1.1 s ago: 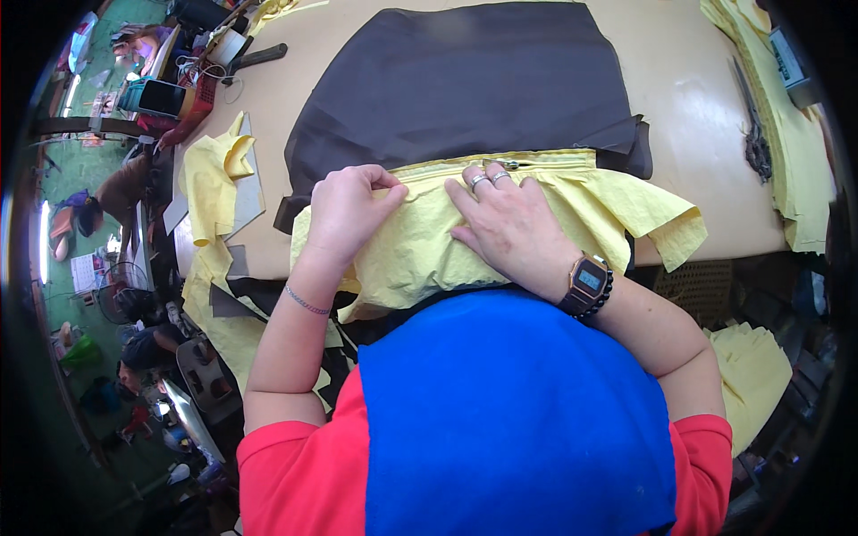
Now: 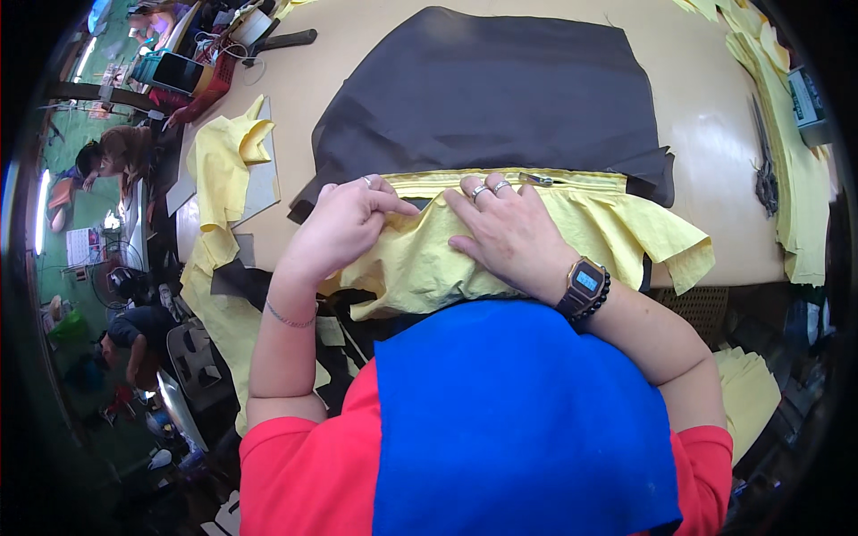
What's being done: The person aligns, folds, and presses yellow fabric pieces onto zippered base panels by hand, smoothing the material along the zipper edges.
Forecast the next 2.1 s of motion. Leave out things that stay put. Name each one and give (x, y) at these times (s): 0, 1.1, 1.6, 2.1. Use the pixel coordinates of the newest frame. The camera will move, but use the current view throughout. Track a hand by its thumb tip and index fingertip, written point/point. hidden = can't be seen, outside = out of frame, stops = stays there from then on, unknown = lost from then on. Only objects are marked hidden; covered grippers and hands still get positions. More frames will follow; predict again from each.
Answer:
left hand: (387, 214)/(405, 209) (386, 191)/(388, 184) (378, 214)/(366, 204) (404, 214)/(389, 195)

